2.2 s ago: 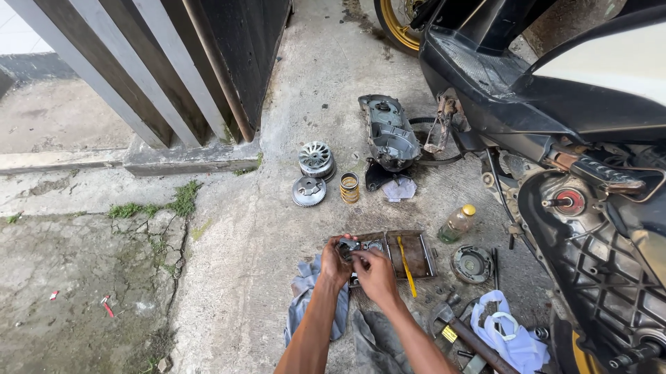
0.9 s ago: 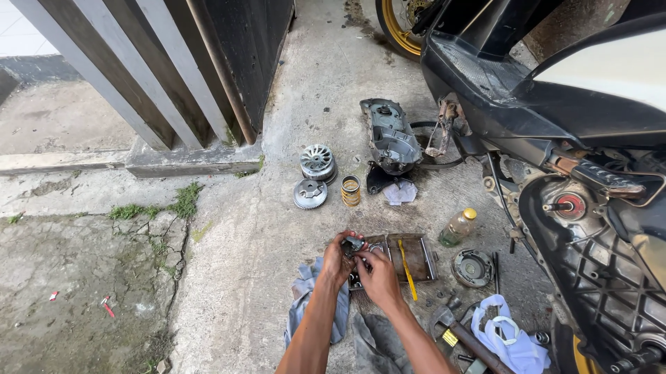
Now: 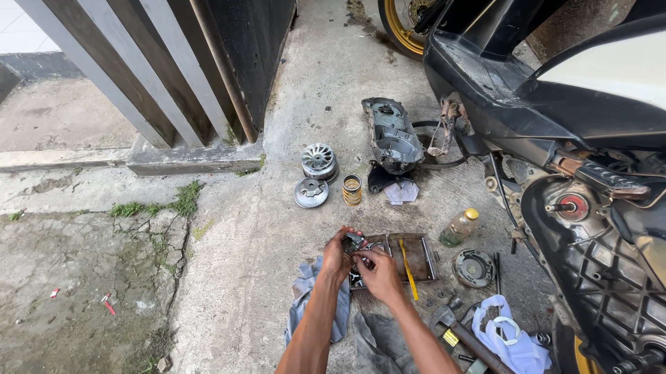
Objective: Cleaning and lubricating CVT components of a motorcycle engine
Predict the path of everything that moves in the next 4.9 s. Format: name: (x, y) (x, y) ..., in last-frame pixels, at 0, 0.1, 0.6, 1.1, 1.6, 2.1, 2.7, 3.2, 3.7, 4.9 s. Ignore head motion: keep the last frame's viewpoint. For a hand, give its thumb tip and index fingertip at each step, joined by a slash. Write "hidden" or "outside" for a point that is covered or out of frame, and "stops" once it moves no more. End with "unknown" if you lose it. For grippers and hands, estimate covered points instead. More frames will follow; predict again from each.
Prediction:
left hand: (344, 226)/(351, 229) (347, 227)/(354, 231) (343, 227)/(352, 229) (338, 224)/(354, 234) (343, 225)/(354, 234) (337, 227)/(344, 236) (333, 227)/(341, 236) (329, 228)/(340, 235) (343, 228)/(349, 238) (346, 233)/(352, 237)

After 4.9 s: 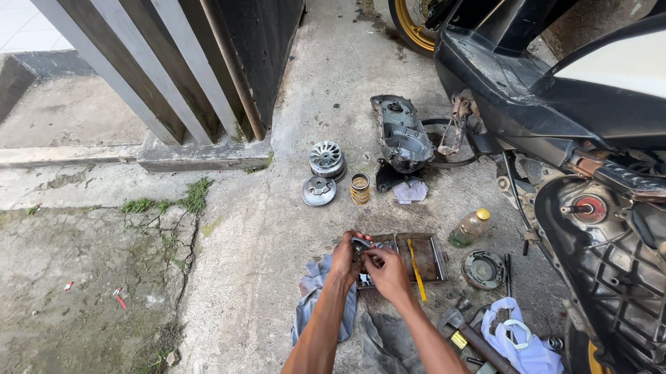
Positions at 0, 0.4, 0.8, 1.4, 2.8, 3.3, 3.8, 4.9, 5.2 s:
left hand: (353, 231)/(359, 235) (353, 229)/(362, 234) (361, 224)/(370, 236) (359, 222)/(368, 237) (349, 225)/(363, 229) (357, 228)/(367, 230) (362, 228)/(370, 231) (358, 230)/(370, 238) (362, 231)/(372, 239)
right hand: (367, 259)/(363, 256) (370, 254)/(368, 252) (376, 253)/(375, 250) (366, 260)/(367, 258) (368, 256)/(369, 250) (365, 256)/(369, 250) (370, 254)/(374, 251) (376, 255)/(378, 255) (376, 257)/(378, 254)

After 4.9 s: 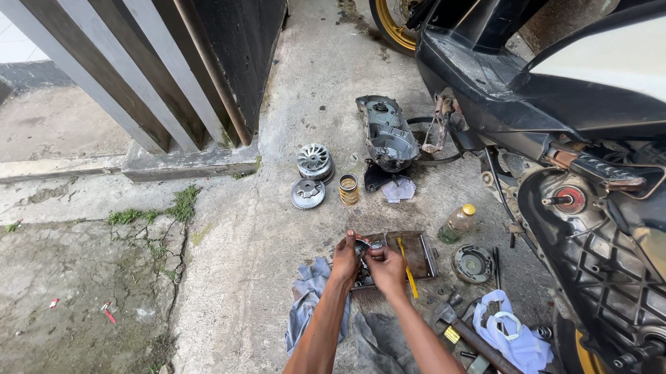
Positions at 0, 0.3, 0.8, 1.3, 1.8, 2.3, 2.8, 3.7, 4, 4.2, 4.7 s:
small piece of sandpaper: (366, 253) (367, 255) (362, 255) (365, 253) (363, 256) (358, 259) (361, 259) (363, 255) (365, 254) (363, 257) (353, 261)
right hand: (367, 256)/(369, 255) (367, 257)/(369, 255) (362, 257)/(362, 256) (366, 257)/(367, 253) (362, 259)/(363, 255) (361, 261)/(359, 260) (365, 259)/(365, 262) (363, 260)/(364, 257) (362, 258)/(367, 255) (364, 261)/(365, 259) (355, 265)/(358, 263)

